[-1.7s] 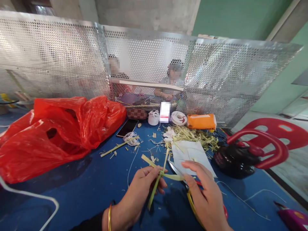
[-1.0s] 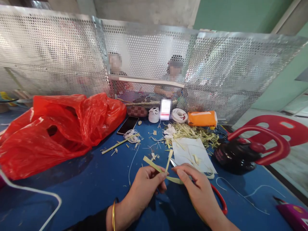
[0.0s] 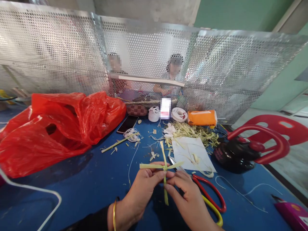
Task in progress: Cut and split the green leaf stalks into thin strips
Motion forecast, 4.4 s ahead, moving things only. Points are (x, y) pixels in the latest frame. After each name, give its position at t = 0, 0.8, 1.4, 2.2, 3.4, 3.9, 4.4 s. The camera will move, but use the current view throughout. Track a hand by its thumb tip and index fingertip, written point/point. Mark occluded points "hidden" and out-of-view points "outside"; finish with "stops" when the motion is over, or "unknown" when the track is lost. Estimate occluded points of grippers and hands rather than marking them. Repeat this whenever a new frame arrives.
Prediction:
crossed, woven green leaf strips: (165, 168) (163, 170) (164, 174) (167, 179) stops
left hand: (170, 171)/(168, 166) (167, 174)/(165, 169) (171, 173)/(168, 175) (173, 177)/(170, 179) (172, 183)/(170, 189) unknown
right hand: (166, 183)/(166, 190) (167, 185)/(170, 198) (171, 174)/(172, 183) (176, 169)/(174, 173) (173, 173)/(172, 165) (167, 180)/(170, 187) (180, 167)/(183, 154)

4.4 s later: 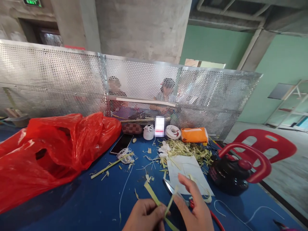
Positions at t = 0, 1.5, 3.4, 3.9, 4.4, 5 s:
crossed, woven green leaf strips: (163, 212) (159, 199) (162, 211) (161, 213) (162, 202) (163, 212)
left hand: (169, 206)/(168, 221) (162, 195)/(163, 199) (163, 208)/(158, 213) (167, 209)/(161, 218) (162, 197)/(165, 202) (167, 206)/(171, 208)
right hand: (177, 194)/(179, 177) (167, 209)/(164, 208) (172, 208)/(165, 209) (170, 209)/(165, 212) (172, 203)/(169, 207) (171, 206)/(167, 211)

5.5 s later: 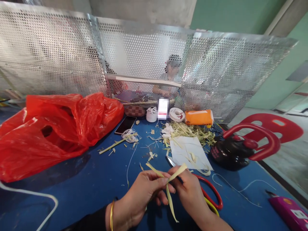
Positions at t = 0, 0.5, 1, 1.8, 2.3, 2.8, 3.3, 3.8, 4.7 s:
crossed, woven green leaf strips: (167, 180) (163, 176) (163, 174) (168, 185) (167, 181) (167, 183) (168, 188) (169, 188) (162, 171)
left hand: (172, 178)/(173, 181) (167, 172)/(167, 177) (165, 167)/(167, 176) (172, 179)/(173, 188) (172, 178)/(172, 184) (169, 185)/(172, 189) (168, 192)/(171, 206) (174, 188)/(172, 193) (164, 167)/(165, 173)
right hand: (171, 175)/(169, 181) (169, 178)/(166, 180) (172, 172)/(167, 172) (173, 168)/(170, 175) (174, 166)/(172, 166) (171, 184)/(168, 181) (172, 180)/(173, 191) (173, 173)/(178, 185) (184, 165)/(179, 164)

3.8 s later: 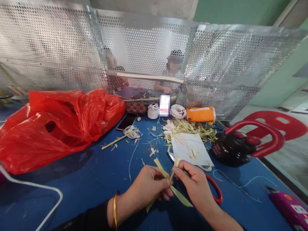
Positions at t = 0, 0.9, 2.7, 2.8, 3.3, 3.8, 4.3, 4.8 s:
crossed, woven green leaf strips: (170, 182) (162, 166) (163, 173) (164, 171) (166, 172) (167, 173) (169, 171) (162, 167)
left hand: (175, 182)/(173, 187) (164, 162)/(166, 168) unknown
right hand: (173, 168)/(178, 179) (185, 161)/(180, 159) (167, 185)/(158, 182) (166, 183)/(159, 181) (168, 182)/(160, 181) (171, 174)/(171, 180) (170, 167)/(174, 176) (171, 177)/(166, 174)

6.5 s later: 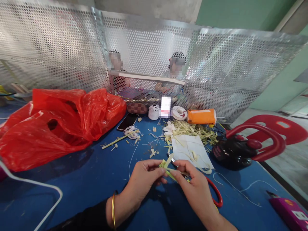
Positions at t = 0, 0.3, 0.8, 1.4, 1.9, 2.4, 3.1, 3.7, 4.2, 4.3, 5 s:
crossed, woven green leaf strips: (166, 167) (167, 170) (167, 172) (168, 172) (168, 172) (168, 174) (168, 173) (167, 172) (168, 173) (168, 174) (169, 179)
left hand: (169, 170)/(169, 167) (169, 173)/(170, 171) (168, 176)/(165, 170) (167, 176)/(164, 172) (167, 177)/(165, 174) (168, 178)/(167, 175) (168, 179)/(168, 176) (168, 177)/(165, 174) (168, 178)/(167, 175) (169, 178)/(168, 176) (169, 182)/(171, 182)
right hand: (173, 170)/(174, 167) (176, 170)/(176, 169) (173, 170)/(172, 176) (172, 171)/(173, 178) (172, 172)/(174, 180) (173, 173)/(173, 176) (173, 174)/(172, 175) (175, 176)/(168, 173) (173, 172)/(172, 179) (173, 172)/(173, 179) (171, 174)/(170, 177)

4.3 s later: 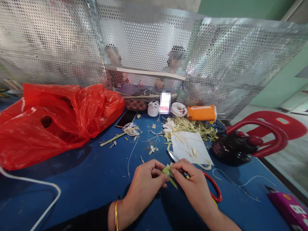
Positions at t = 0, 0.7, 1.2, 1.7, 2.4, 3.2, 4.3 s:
crossed, woven green leaf strips: (167, 171) (169, 175) (175, 191) (175, 193) (178, 202) (167, 172) (164, 164)
left hand: (168, 175)/(167, 173) (168, 179)/(170, 179) (168, 193)/(174, 193) (170, 197)/(173, 196) (182, 206)/(179, 213) (173, 177)/(171, 176) (170, 168)/(173, 169)
right hand: (172, 169)/(172, 176) (170, 170)/(170, 174) (175, 167)/(176, 174) (172, 170)/(174, 176) (169, 171)/(171, 178) (178, 165)/(177, 166) (163, 186)/(161, 195)

